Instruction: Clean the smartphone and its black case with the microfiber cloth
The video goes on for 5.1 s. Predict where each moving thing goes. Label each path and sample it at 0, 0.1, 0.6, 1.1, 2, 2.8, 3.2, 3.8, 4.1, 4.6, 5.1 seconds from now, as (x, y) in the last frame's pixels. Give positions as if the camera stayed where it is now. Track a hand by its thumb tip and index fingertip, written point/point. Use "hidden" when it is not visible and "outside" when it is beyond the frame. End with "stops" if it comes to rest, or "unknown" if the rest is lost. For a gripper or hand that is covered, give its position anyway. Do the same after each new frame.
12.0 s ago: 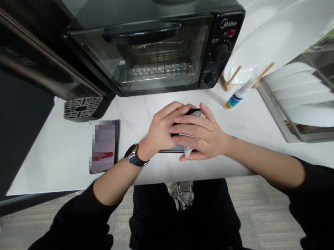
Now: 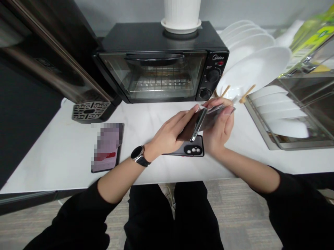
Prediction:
black smartphone: (191, 126) (189, 124) (177, 126) (179, 118) (177, 117) (180, 118) (179, 121) (178, 121) (179, 121) (180, 120) (182, 119)
light gray microfiber cloth: (213, 115) (216, 113) (190, 136) (193, 114) (192, 114) (192, 110) (194, 120) (193, 124) (194, 122) (194, 117) (195, 110)
left hand: (191, 132)/(200, 109) (185, 126)/(197, 105) (177, 126)/(190, 117) (180, 122)/(186, 108) (181, 121)/(185, 108) (183, 122)/(187, 107) (187, 123)/(189, 109) (185, 121)/(187, 111) (188, 123)/(189, 112) (187, 123)/(189, 109) (188, 124)/(191, 108)
right hand: (225, 111)/(209, 108) (230, 115)/(218, 101) (190, 139)/(177, 125) (189, 126)/(183, 102) (188, 122)/(183, 99) (189, 122)/(185, 96) (189, 128)/(182, 102) (192, 123)/(178, 111) (190, 126)/(180, 104) (190, 127)/(183, 102) (190, 132)/(192, 93)

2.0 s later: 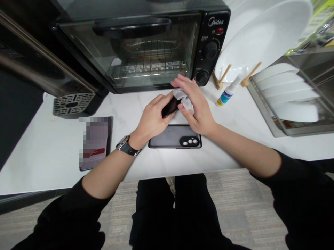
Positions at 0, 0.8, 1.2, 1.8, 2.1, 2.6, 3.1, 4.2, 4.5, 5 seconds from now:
light gray microfiber cloth: (184, 100) (184, 95) (187, 107) (186, 112) (186, 108) (187, 102) (187, 93) (188, 85) (186, 107) (188, 87)
left hand: (175, 111)/(179, 95) (177, 111)/(180, 94) (181, 112)/(183, 96) (179, 110)/(181, 98) (182, 112)/(183, 100) (181, 111)/(182, 96) (182, 114)/(185, 94) (183, 113)/(185, 91) (181, 111)/(181, 98) (183, 114)/(186, 94)
right hand: (180, 110)/(173, 82) (181, 110)/(175, 77) (182, 117)/(171, 85) (185, 111)/(168, 97) (182, 114)/(168, 88) (183, 116)/(172, 85) (183, 122)/(182, 71) (176, 116)/(185, 64) (185, 115)/(169, 94) (184, 123)/(187, 68)

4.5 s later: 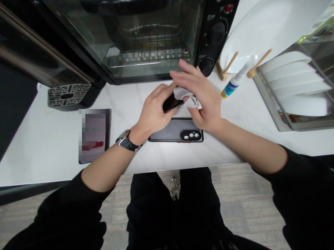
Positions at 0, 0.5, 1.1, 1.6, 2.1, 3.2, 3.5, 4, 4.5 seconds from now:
black smartphone: (172, 103) (178, 99) (171, 105) (178, 100) (169, 107) (170, 93) (166, 105) (176, 109) (154, 96)
light gray microfiber cloth: (188, 98) (190, 75) (187, 105) (190, 78) (186, 106) (182, 75) (182, 75) (180, 77) (164, 113)
left hand: (182, 104)/(182, 89) (184, 107)/(188, 84) (184, 105)/(182, 96) (185, 106)/(187, 91) (182, 108)/(183, 95) (181, 102)/(170, 84) (173, 95)/(168, 104) (175, 85)/(187, 89) (141, 81)/(167, 81)
right hand: (186, 106)/(169, 83) (185, 115)/(190, 53) (185, 109)/(166, 94) (187, 114)/(188, 56) (187, 106)/(165, 99) (187, 80)/(178, 71) (189, 82)/(177, 70) (186, 85)/(175, 68) (166, 134)/(149, 119)

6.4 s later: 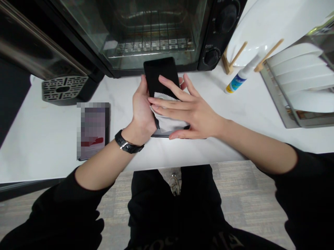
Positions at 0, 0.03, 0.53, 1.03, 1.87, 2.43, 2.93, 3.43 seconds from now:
black smartphone: (165, 92) (163, 89) (176, 104) (162, 91) (172, 101) (171, 102) stops
light gray microfiber cloth: (170, 115) (169, 116) (177, 86) (168, 119) (170, 110) (174, 89) (168, 112) (175, 86)
left hand: (148, 74)/(163, 70) (146, 73)/(162, 68) (165, 80)/(179, 73) (150, 74)/(167, 70) (160, 83)/(171, 79) (161, 76)/(173, 68) (160, 80)/(167, 75) (156, 75)/(173, 69)
right hand: (169, 141)/(149, 109) (169, 141)/(149, 110) (173, 107)/(166, 70) (168, 145)/(148, 117) (165, 135)/(149, 104) (170, 111)/(165, 74) (165, 134)/(149, 106) (171, 107)/(164, 70)

